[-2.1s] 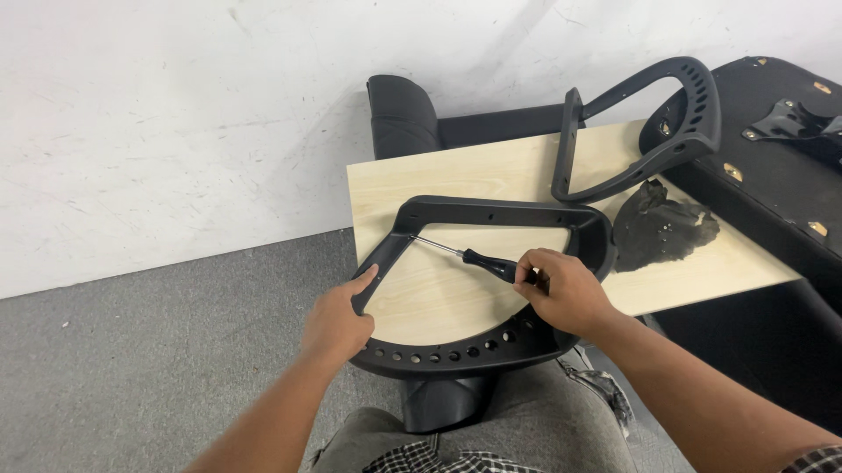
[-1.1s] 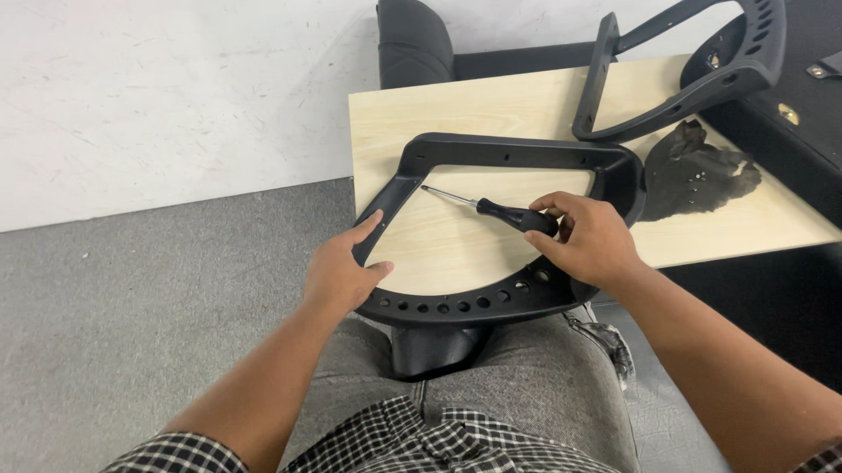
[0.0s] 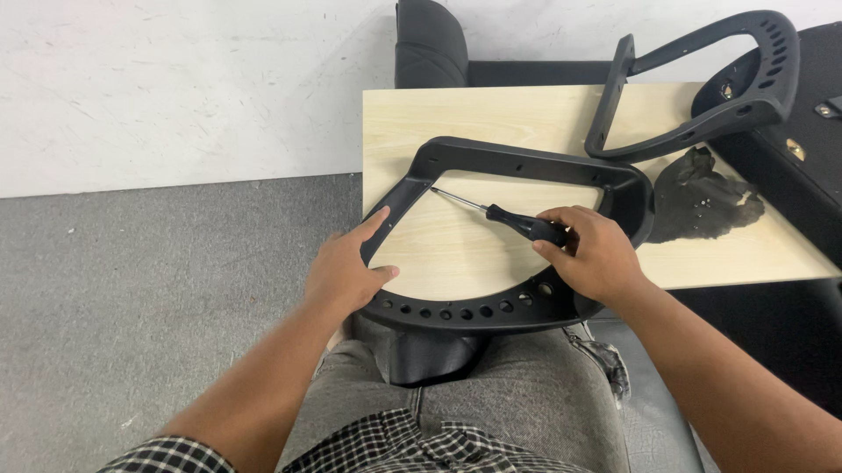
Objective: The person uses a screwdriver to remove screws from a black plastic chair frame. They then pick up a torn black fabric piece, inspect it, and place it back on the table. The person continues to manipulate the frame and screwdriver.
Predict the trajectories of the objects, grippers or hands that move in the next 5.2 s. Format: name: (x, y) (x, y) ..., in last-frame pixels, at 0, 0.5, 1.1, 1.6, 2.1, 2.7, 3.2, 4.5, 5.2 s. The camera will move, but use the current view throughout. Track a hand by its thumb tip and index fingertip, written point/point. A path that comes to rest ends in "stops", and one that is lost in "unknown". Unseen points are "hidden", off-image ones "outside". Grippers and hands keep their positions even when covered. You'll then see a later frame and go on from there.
black-handled screwdriver: (507, 218) (509, 209) (468, 189) (452, 182) (440, 182) (437, 178) (437, 176) (419, 181) (411, 202)
black plastic chair armrest frame: (517, 163) (517, 164) (483, 151) (461, 150) (454, 150) (449, 146) (442, 150) (561, 159) (541, 158)
right hand: (534, 247)/(542, 220) (544, 227)/(547, 199) (500, 193)/(498, 157) (472, 184)/(466, 148) (459, 180)/(459, 146) (460, 171)/(459, 139) (456, 165)/(457, 130) (428, 159)/(432, 149) (401, 169)/(434, 173)

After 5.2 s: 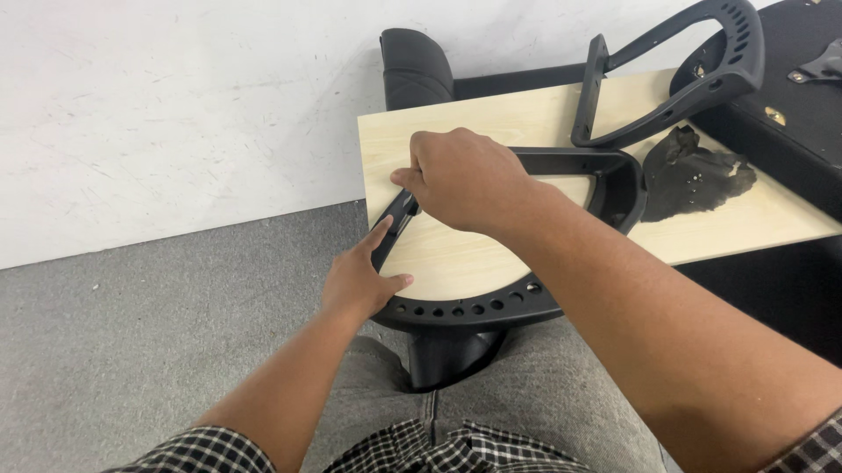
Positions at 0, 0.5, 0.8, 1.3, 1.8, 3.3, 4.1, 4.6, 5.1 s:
black-handled screwdriver: (412, 208) (409, 193) (419, 192) (410, 198) (406, 193) (403, 199) (398, 218) (404, 200) (400, 181)
black plastic chair armrest frame: (533, 160) (519, 163) (539, 162) (516, 169) (522, 163) (530, 160) (509, 161) stops
left hand: (411, 283)/(385, 219) (408, 284)/(384, 223) (416, 292)/(383, 226) (412, 296)/(385, 224) (412, 273)/(365, 227) (430, 274)/(372, 237) (428, 270)/(374, 235) (426, 265)/(370, 246) (427, 266)/(373, 243)
right hand: (400, 177)/(431, 179) (405, 161)/(422, 129) (407, 153)/(446, 162) (414, 182)/(414, 176) (391, 158)/(416, 157) (387, 174)/(400, 168) (378, 164)/(385, 152) (398, 144)/(405, 119) (377, 123)/(366, 133)

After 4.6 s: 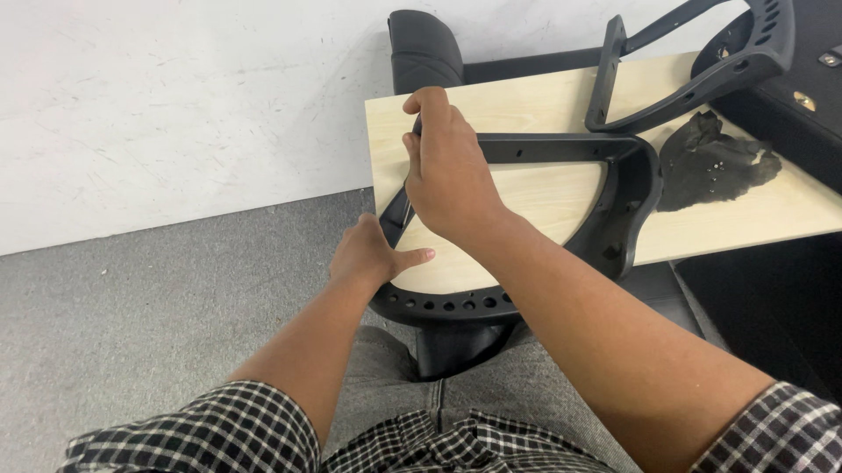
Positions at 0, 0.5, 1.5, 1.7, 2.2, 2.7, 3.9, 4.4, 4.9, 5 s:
black-handled screwdriver: (410, 191) (407, 171) (398, 154) (390, 158) (394, 156) (399, 155) (400, 164) (401, 197) (402, 214) (402, 204)
right hand: (404, 132)/(411, 105) (383, 110)/(371, 121) (377, 134)/(368, 119) (380, 128)/(364, 101) (387, 132)/(375, 103) (373, 140)/(366, 116) (379, 133)/(373, 117) (375, 153)/(413, 162) (351, 168)/(379, 144) (351, 150)/(392, 147)

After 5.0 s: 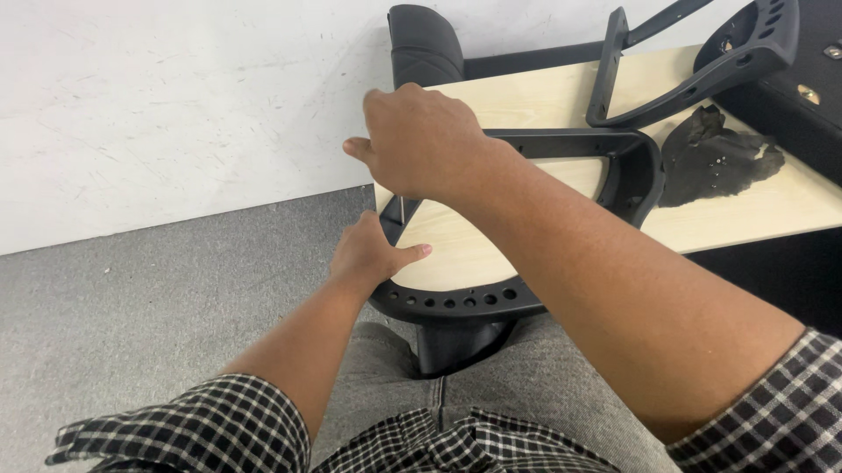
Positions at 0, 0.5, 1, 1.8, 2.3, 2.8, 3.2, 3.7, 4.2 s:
black-handled screwdriver: (401, 200) (403, 198) (403, 191) (405, 181) (420, 178) (419, 184) (414, 171) (416, 181) (403, 186)
black plastic chair armrest frame: (522, 143) (523, 141) (532, 139) (534, 139) (569, 137) (551, 139) (537, 139) stops
left hand: (430, 253)/(379, 229) (428, 256)/(377, 231) (423, 253)/(378, 230) (435, 250)/(377, 231) (429, 250)/(380, 236) (425, 248)/(379, 234) (427, 248)/(386, 243) stops
right hand: (349, 144)/(390, 142) (409, 155)/(396, 131) (386, 152)/(407, 136) (404, 167)/(397, 182) (417, 145)/(434, 148) (397, 141)/(442, 167) (432, 153)/(414, 147) (404, 144)/(423, 138) (375, 138)/(413, 138)

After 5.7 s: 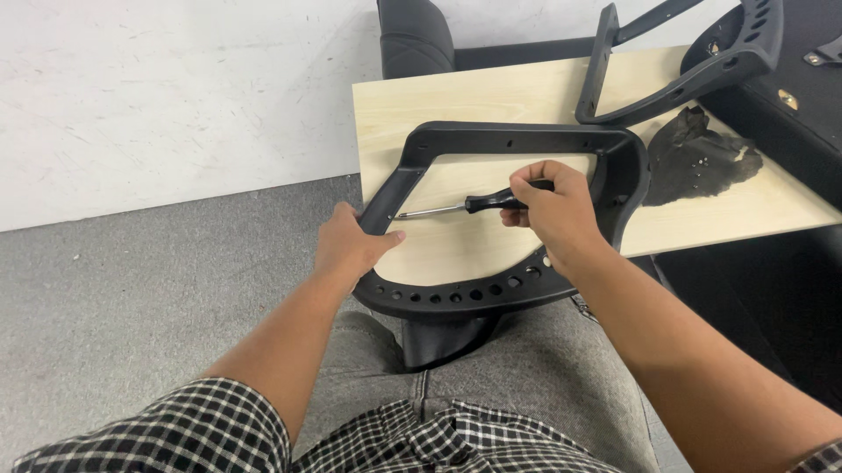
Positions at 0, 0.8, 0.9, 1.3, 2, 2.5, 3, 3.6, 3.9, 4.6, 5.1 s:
black-handled screwdriver: (483, 202) (490, 225) stops
left hand: (405, 236)/(357, 217) (395, 212)/(396, 216) (396, 208)/(394, 212) (392, 210)/(389, 211) (388, 217)/(390, 217) (394, 214)/(392, 212) (395, 216)/(393, 211) (390, 220)/(396, 220) (392, 219)/(396, 220) (388, 216)/(388, 212) (398, 237)/(368, 206)
right hand: (514, 178)/(513, 184) (526, 211)/(522, 217) stops

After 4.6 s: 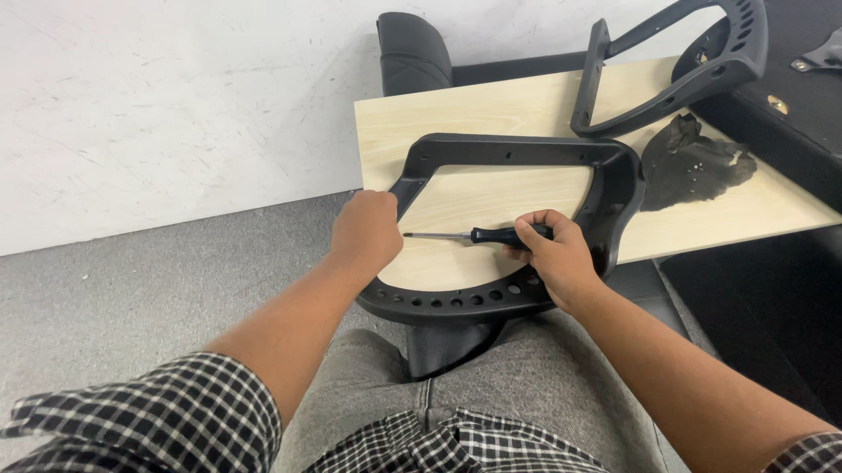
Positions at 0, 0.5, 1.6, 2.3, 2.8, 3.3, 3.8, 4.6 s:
left hand: (387, 224)/(387, 220) (398, 245)/(368, 216) (382, 204)/(388, 227) (379, 206)/(389, 227) (382, 209)/(388, 230) (382, 207)/(388, 231) (388, 218)/(377, 235) (385, 230)/(379, 220)

